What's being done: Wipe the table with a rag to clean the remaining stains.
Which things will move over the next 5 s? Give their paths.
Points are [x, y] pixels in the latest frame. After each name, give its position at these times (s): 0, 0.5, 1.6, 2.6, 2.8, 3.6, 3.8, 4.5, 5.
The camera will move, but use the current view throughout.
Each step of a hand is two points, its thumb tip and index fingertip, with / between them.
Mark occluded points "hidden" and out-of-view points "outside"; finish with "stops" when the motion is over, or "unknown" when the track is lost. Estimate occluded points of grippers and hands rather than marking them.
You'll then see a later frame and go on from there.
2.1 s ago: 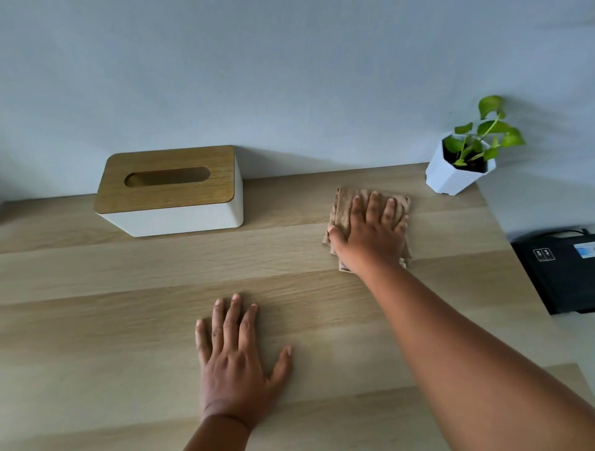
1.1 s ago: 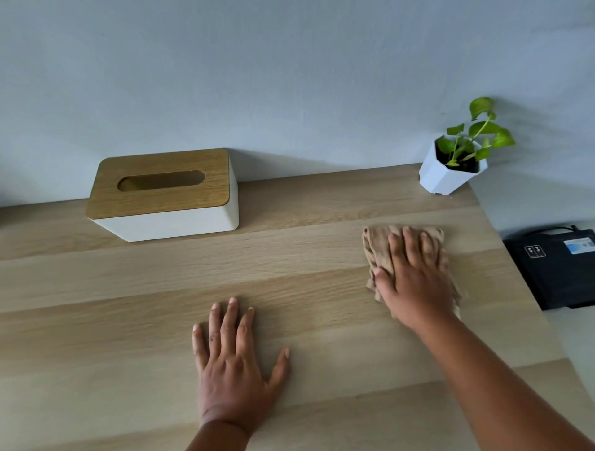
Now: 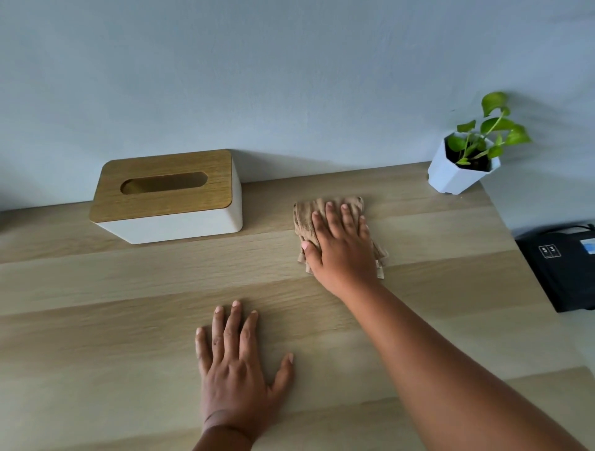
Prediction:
tan cloth rag: [336, 236] [360, 312] [482, 307] [520, 447] [510, 442] [258, 401] [205, 376] [300, 368] [422, 365]
left hand: [288, 358]/[251, 317] [287, 356]/[250, 317] [290, 356]/[251, 316] outside/[241, 429] outside/[153, 444] outside/[118, 435] outside/[106, 438] outside/[114, 436] outside/[113, 438]
right hand: [308, 241]/[318, 213] [335, 331]/[335, 290] [448, 304]/[462, 268] outside/[481, 408] outside/[466, 390] [210, 435]/[236, 357] [154, 412]/[182, 340] [265, 390]/[275, 328] [379, 372]/[407, 325]

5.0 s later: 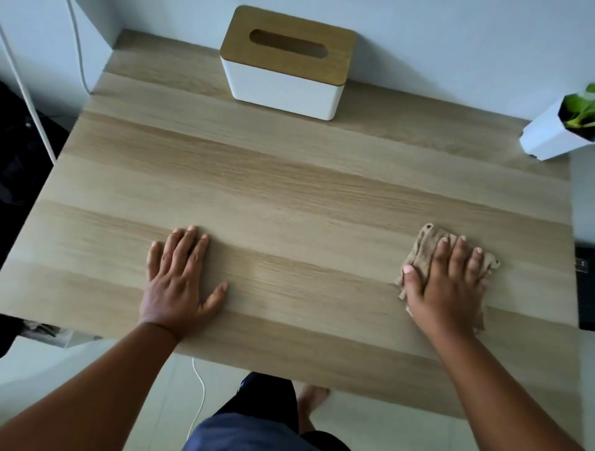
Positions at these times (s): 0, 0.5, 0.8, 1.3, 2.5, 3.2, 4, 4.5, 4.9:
tan cloth rag: [447, 277] [280, 204] [257, 164] [304, 247] [367, 320] [429, 339] [545, 372] [548, 373] [570, 383]
left hand: [223, 283]/[201, 237] [224, 281]/[199, 236] [224, 280]/[201, 235] [224, 281]/[198, 235] [224, 284]/[201, 238] [375, 341]/[374, 282] [444, 351]/[436, 287] [464, 348]/[456, 294] [560, 373]/[555, 313]
right hand: [410, 270]/[445, 248] [247, 208]/[267, 174] [230, 165]/[239, 135] [295, 271]/[270, 242] [343, 336]/[335, 296] [396, 344]/[413, 304] [504, 364]/[539, 330] [562, 380]/[571, 355] [586, 369]/outside

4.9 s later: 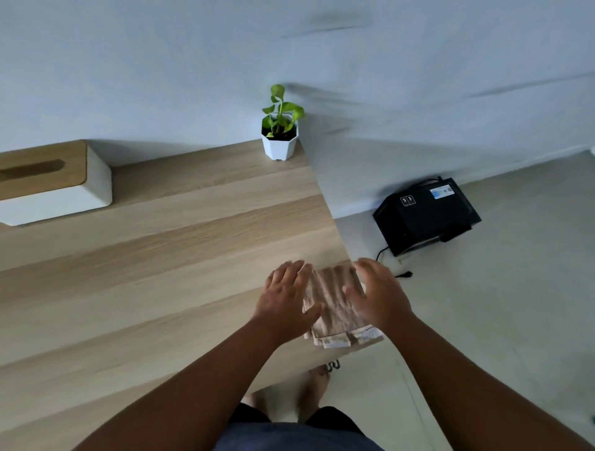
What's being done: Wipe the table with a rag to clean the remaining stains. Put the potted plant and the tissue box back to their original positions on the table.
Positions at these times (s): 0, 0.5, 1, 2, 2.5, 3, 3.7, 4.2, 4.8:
tan cloth rag: [339, 303] [330, 306] [327, 306] [326, 308] [327, 315] stops
left hand: [321, 302]/[308, 262] [330, 317]/[312, 280] [301, 278]/[298, 275] [320, 328]/[310, 324] [321, 340]/[314, 334] [302, 286]/[299, 283] [331, 335]/[315, 301] [332, 337]/[322, 308] [323, 347]/[319, 324]
right hand: [346, 287]/[354, 265] [350, 296]/[350, 264] [352, 269]/[354, 267] [366, 308]/[374, 313] [372, 318]/[378, 321] [349, 276]/[349, 272] [349, 328]/[339, 292] [348, 340]/[339, 303] [342, 336]/[331, 293]

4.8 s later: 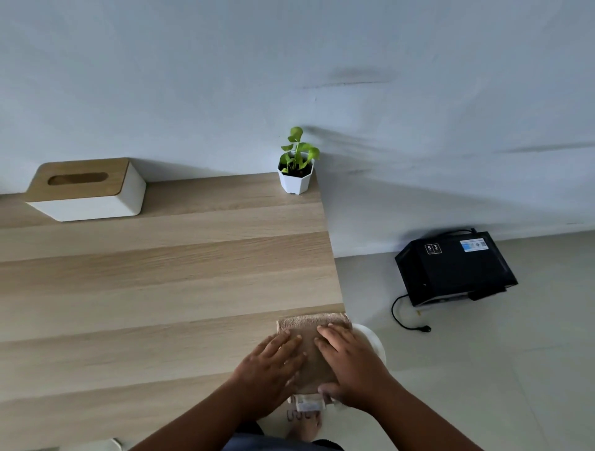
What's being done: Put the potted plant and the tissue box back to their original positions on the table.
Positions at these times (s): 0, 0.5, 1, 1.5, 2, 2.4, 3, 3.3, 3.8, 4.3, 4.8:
tan cloth rag: [315, 356] [319, 358] [329, 362] [329, 362] [329, 362] [329, 362] [329, 362] [329, 362] hidden hidden hidden
green plant in white pot: [296, 173] [296, 173] [296, 173] [296, 173] [295, 170] [291, 172] [232, 181] [206, 180] [166, 180] [157, 179] [153, 178]
left hand: [296, 391]/[299, 365] [268, 383]/[271, 352] [187, 289]/[172, 260] [187, 287]/[172, 243] [188, 288]/[173, 242] [188, 288]/[173, 242] [182, 289]/[169, 246] [158, 292]/[154, 260] [124, 302]/[113, 268] stops
right hand: [316, 384]/[316, 334] [308, 340]/[307, 326] [278, 275]/[287, 260] [271, 196]/[311, 182] [272, 175]/[301, 159] [270, 176]/[299, 163] [215, 193]/[233, 168] [189, 196]/[206, 171] [148, 197]/[165, 170] [138, 195]/[157, 169] [133, 194]/[152, 169]

